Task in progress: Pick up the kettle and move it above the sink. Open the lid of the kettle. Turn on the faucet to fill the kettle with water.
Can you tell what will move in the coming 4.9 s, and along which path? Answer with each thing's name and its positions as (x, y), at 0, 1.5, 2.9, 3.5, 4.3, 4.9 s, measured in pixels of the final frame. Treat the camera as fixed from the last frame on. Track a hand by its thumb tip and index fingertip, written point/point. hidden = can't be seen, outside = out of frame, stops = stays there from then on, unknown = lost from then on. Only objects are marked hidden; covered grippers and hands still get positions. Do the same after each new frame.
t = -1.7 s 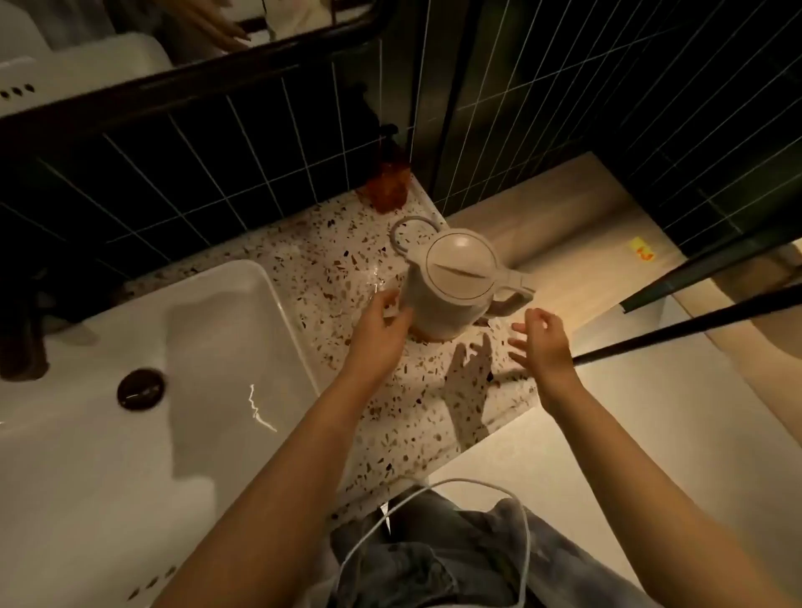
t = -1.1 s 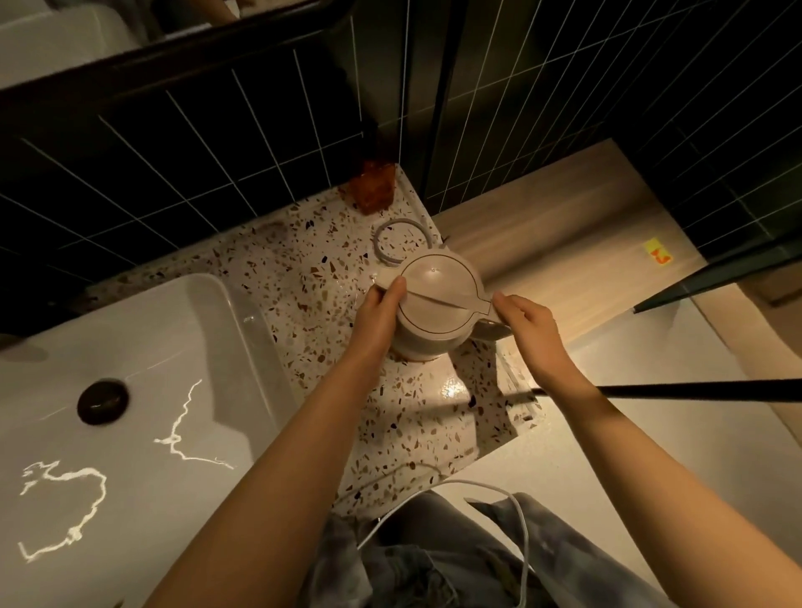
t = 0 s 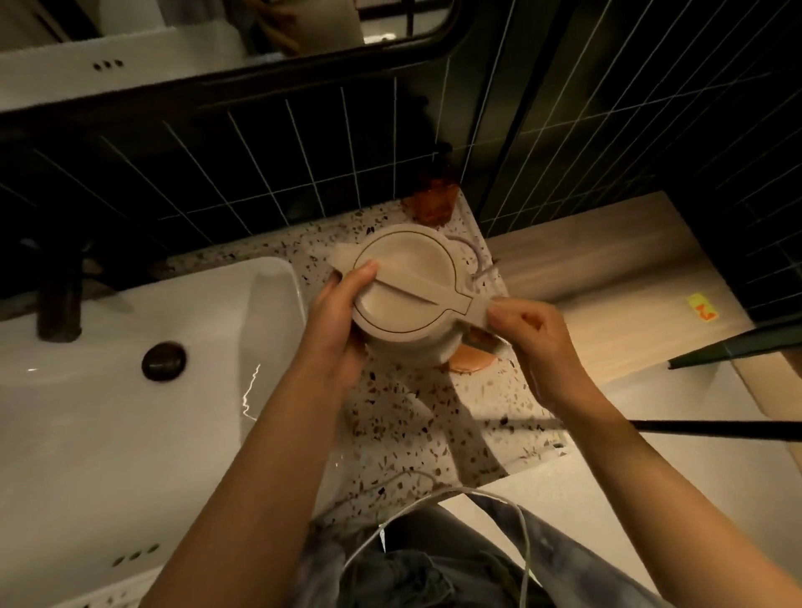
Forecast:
beige electric kettle: (409, 301) outside outside outside (14, 453) (53, 403)
round hinged kettle lid: (405, 282) outside outside outside (43, 365) (67, 295)
left hand: (377, 265)/(376, 257) outside outside outside outside/(14, 403) (11, 349)/(29, 363)
right hand: (488, 305)/(482, 342) outside/(15, 532) (32, 444)/(70, 478) (72, 420)/(69, 471) (106, 379)/(113, 420) (138, 330)/(122, 353)

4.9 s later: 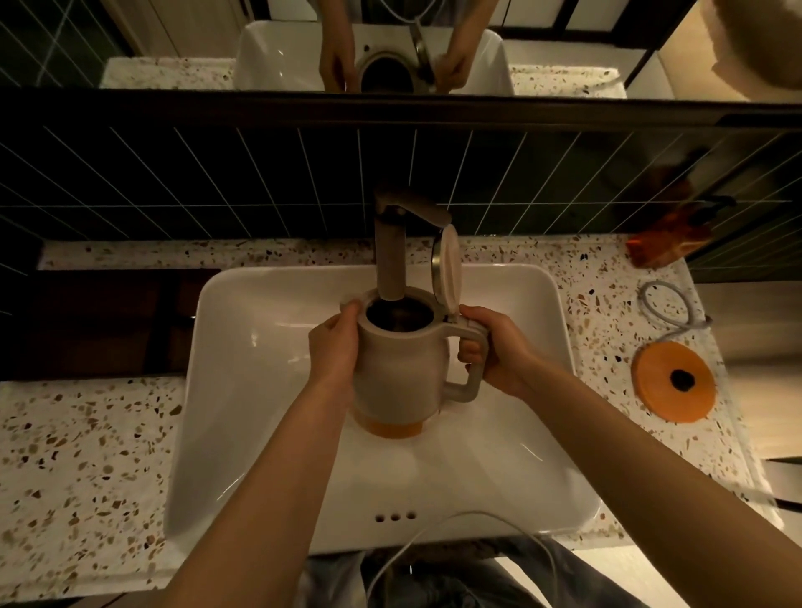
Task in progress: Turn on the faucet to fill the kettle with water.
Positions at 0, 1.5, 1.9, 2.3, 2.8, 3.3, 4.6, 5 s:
beige electric kettle: (402, 361) (396, 332) stops
round hinged kettle lid: (447, 268) (443, 316) (442, 321) (447, 316) stops
left hand: (358, 301)/(371, 318) (352, 308)/(359, 305) (354, 276)/(325, 248) (434, 233)/(443, 188) (428, 221)/(439, 184) (435, 211)/(438, 174) (345, 298)/(358, 303) (345, 299)/(360, 303)
right hand: (462, 311)/(456, 330) (445, 317)/(429, 334) (443, 312)/(436, 342) (445, 310)/(439, 340) (446, 311)/(440, 340) (447, 314)/(442, 342) (443, 311)/(435, 335) (445, 315)/(431, 334)

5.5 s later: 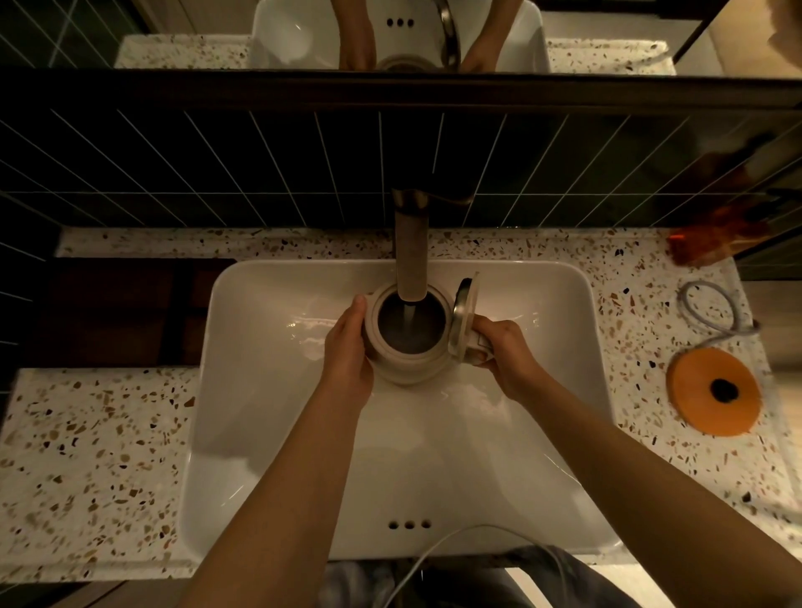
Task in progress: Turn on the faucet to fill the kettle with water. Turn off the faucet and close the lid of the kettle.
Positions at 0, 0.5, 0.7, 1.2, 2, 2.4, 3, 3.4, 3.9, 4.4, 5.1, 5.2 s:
left hand: (363, 298)/(382, 300) (364, 296)/(380, 298) (364, 296)/(381, 298) (364, 296)/(381, 298) (364, 288)/(383, 296) (373, 289)/(390, 297) (377, 292)/(375, 289) (366, 293)/(369, 283) (370, 293)/(366, 279) (457, 246)/(469, 207) (352, 307)/(372, 308) (355, 305)/(371, 307)
right hand: (466, 316)/(456, 339) (467, 316)/(453, 335) (466, 316)/(452, 336) (466, 315)/(450, 337) (467, 322)/(452, 342) (481, 324)/(460, 335) (476, 326)/(455, 346) (476, 326)/(451, 344) (475, 331)/(458, 357) (472, 326)/(460, 357) (470, 328)/(465, 361) (470, 328)/(466, 362)

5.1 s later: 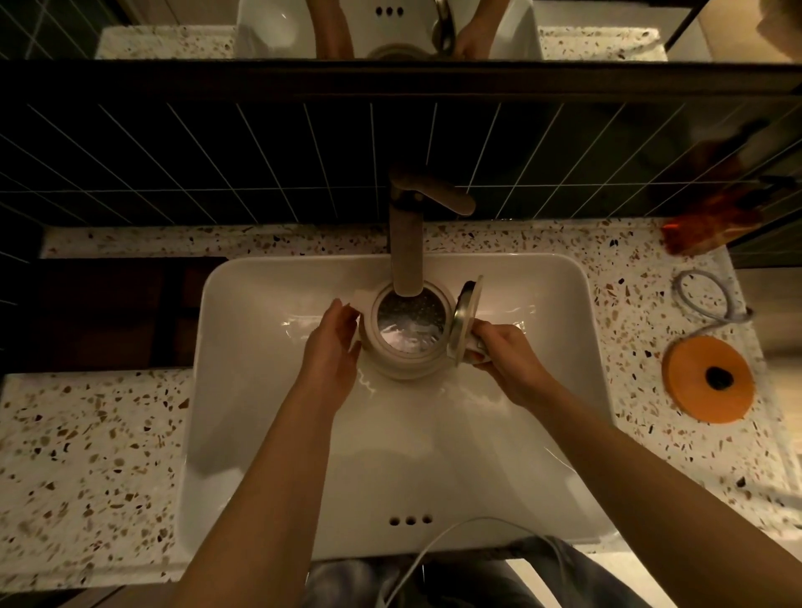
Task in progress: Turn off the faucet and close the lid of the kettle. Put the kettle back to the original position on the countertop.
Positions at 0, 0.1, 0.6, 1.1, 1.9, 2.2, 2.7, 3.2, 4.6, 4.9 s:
beige electric kettle: (411, 331) (412, 331) (408, 334) (409, 365) (515, 439) (604, 469) (674, 481) (687, 466) (709, 467) (701, 462)
round hinged kettle lid: (465, 320) (466, 318) (462, 318) (465, 347) (601, 428) (677, 449) (765, 462) (770, 457) (738, 460) (705, 445)
left hand: (347, 304)/(368, 304) (350, 301)/(367, 303) (348, 302)/(374, 303) (351, 333)/(375, 335) (451, 386)/(468, 377) (542, 427)/(555, 417) (613, 439)/(650, 443) outside (738, 448)/(724, 382) (711, 435)/(626, 361)
right hand: (467, 322)/(462, 355) (467, 322)/(464, 356) (466, 315)/(460, 356) (472, 349)/(463, 391) (606, 440)/(577, 459) (694, 459)/(683, 496) (769, 473)/(721, 491) (789, 470)/(743, 494) outside/(739, 459) outside/(739, 461)

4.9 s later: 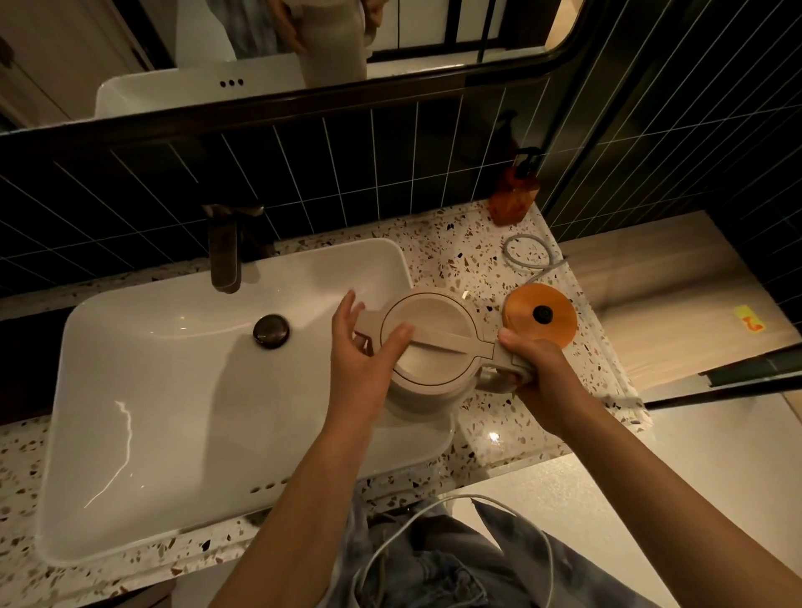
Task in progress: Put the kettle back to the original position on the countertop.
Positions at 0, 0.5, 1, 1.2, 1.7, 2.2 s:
beige electric kettle: (430, 352) (423, 351) (483, 318) (549, 291) (597, 276) (586, 292)
round hinged kettle lid: (430, 338) (421, 339) (486, 305) (551, 273) (597, 264) (586, 283)
left hand: (414, 325)/(364, 290) (397, 326)/(388, 313) (451, 284)/(446, 273) (521, 255)/(504, 256) (573, 247)/(554, 255) (557, 269)/(545, 272)
right hand: (498, 332)/(479, 351) (510, 320)/(482, 345) (569, 291)/(539, 310) (627, 270)/(612, 282) (658, 261)/(655, 263) (635, 281)/(643, 280)

